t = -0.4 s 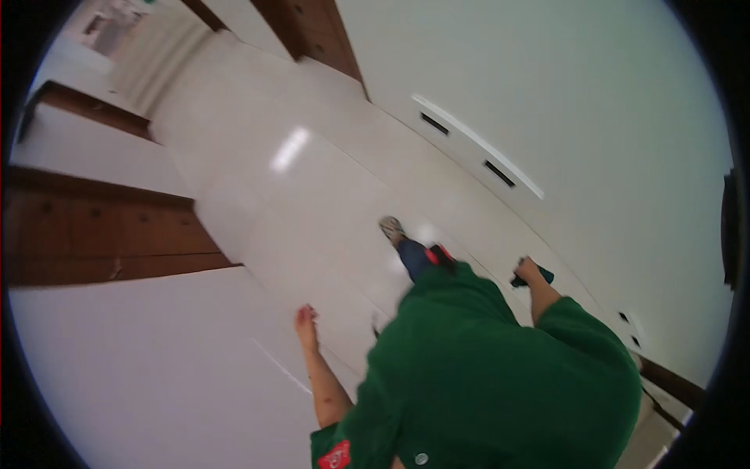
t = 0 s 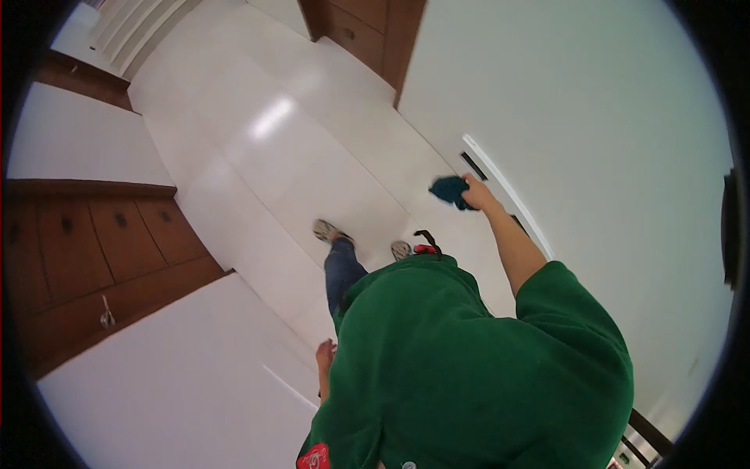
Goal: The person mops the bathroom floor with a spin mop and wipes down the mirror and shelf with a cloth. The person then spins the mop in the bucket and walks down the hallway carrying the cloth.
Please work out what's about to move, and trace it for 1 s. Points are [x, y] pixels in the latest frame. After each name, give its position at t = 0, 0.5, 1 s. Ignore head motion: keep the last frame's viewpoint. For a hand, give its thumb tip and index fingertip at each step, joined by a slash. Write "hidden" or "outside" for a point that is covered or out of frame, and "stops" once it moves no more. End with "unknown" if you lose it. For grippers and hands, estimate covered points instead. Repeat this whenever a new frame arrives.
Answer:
dark teal cloth: [452, 192] [298, 123] [229, 19]
left hand: [332, 334]/[332, 333] [222, 153]/[228, 153] [191, 29]/[194, 34]
right hand: [466, 191]/[464, 175] [297, 121]/[297, 119] [219, 35]/[220, 37]

